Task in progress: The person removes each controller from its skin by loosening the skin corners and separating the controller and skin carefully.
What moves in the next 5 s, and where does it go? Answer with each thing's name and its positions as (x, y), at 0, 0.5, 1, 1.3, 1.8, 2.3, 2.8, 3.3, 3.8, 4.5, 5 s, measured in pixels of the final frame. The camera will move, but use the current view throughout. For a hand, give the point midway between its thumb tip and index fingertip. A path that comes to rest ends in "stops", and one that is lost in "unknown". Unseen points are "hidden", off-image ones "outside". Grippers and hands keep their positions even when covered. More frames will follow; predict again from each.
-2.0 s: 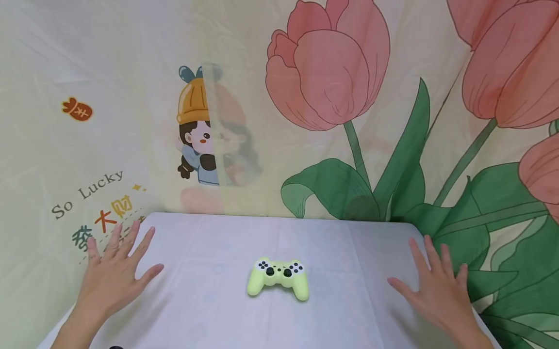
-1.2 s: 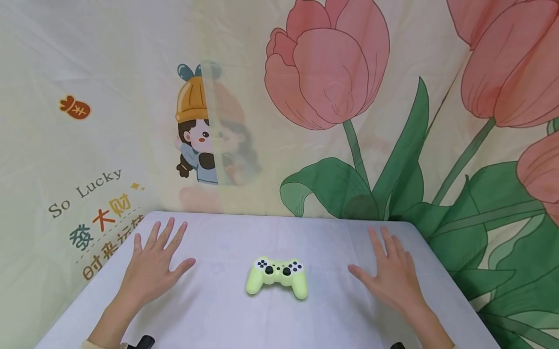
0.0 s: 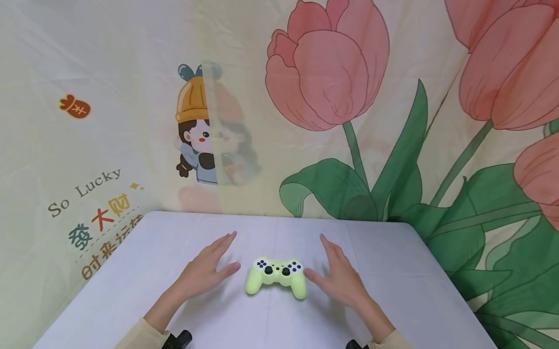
left hand: (235, 250) (246, 254) (253, 259) (255, 264) (256, 268) (257, 269) (261, 263) (263, 261) (264, 261) (263, 269) (268, 263)
right hand: (311, 253) (300, 257) (294, 264) (291, 268) (288, 270) (288, 271) (292, 268) (297, 264) stops

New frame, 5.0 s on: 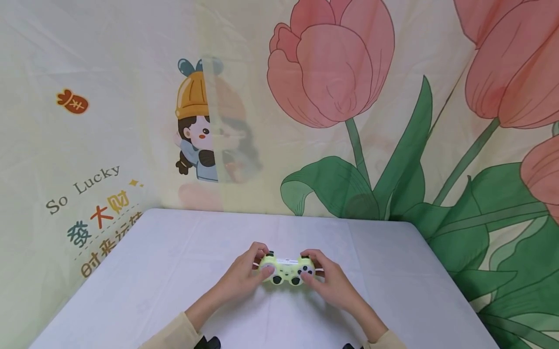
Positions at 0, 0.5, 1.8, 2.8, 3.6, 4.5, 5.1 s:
game controller in a light green silicone skin: (287, 270) (287, 273) (284, 279) (283, 283) stops
left hand: (269, 263) (274, 265) (273, 276) (271, 282) stops
right hand: (298, 266) (296, 265) (293, 278) (287, 281) (292, 285) (293, 285) (297, 285)

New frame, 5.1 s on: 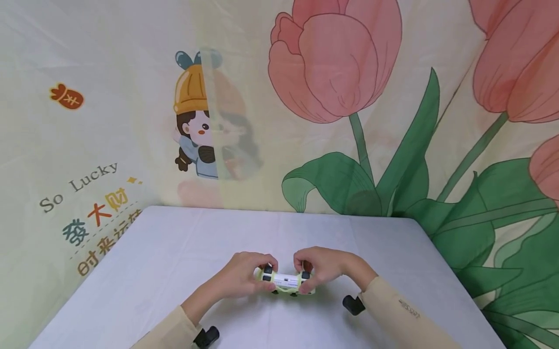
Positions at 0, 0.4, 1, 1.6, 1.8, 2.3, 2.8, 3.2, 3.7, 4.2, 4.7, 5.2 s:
game controller in a light green silicone skin: (286, 283) (286, 285) (287, 282) (288, 275) stops
left hand: (274, 283) (273, 285) (273, 282) (275, 270) (276, 265) stops
right hand: (300, 284) (300, 288) (302, 285) (305, 276) (306, 271) (307, 268) (312, 267) (313, 267) (313, 268) (312, 270) (310, 263) (300, 264)

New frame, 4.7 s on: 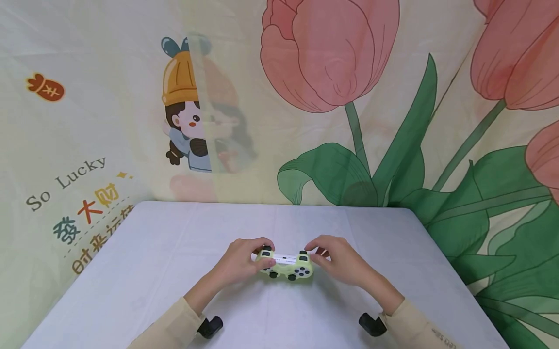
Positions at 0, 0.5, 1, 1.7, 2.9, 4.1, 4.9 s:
right hand: (306, 256) (297, 259) (296, 261) (298, 262) (300, 264) (309, 265) (308, 257)

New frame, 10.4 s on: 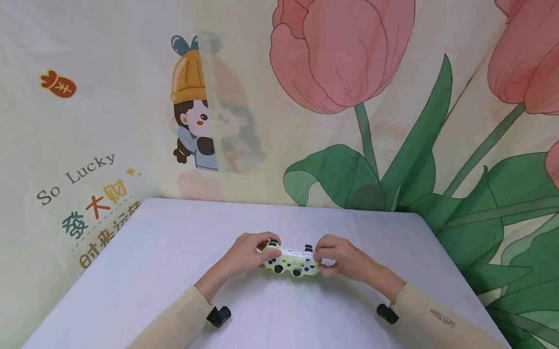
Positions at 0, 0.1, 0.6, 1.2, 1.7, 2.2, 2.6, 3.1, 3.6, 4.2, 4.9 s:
left hand: (279, 252) (278, 251) (279, 250) (279, 250) (279, 249) (279, 248) (279, 249) (278, 249) (279, 249) (283, 263) (287, 264)
right hand: (320, 266) (320, 267) (321, 266) (320, 264) (322, 273) (322, 277) (319, 266) (302, 248) (296, 251) (302, 258) (303, 261)

